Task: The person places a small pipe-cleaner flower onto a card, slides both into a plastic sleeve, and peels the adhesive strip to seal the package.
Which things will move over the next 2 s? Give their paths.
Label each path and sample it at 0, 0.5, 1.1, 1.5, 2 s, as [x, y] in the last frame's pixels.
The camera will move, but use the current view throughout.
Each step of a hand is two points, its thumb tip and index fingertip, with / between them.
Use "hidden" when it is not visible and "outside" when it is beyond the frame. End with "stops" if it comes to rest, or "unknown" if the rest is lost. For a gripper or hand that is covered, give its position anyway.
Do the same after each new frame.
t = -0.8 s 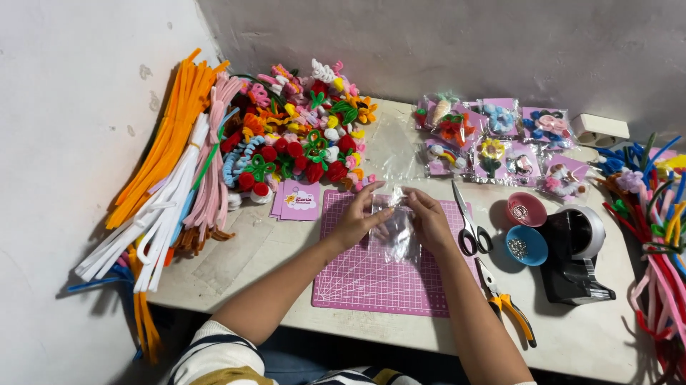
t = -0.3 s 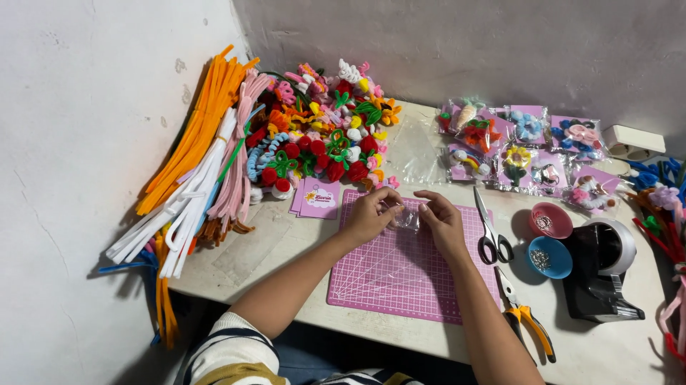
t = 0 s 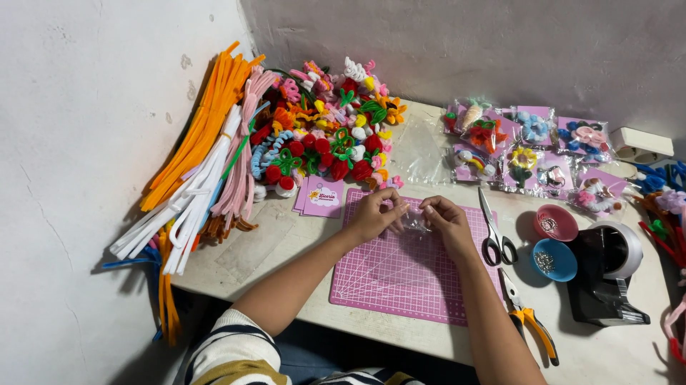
left hand: [407, 206]/[402, 210] [414, 216]/[408, 217] [409, 207]/[407, 205] [405, 217]/[398, 221] [360, 189]/[363, 180]
right hand: [425, 207]/[419, 206] [437, 207]/[439, 222] [429, 208]/[425, 211] [424, 207]/[422, 215] [431, 205]/[429, 215]

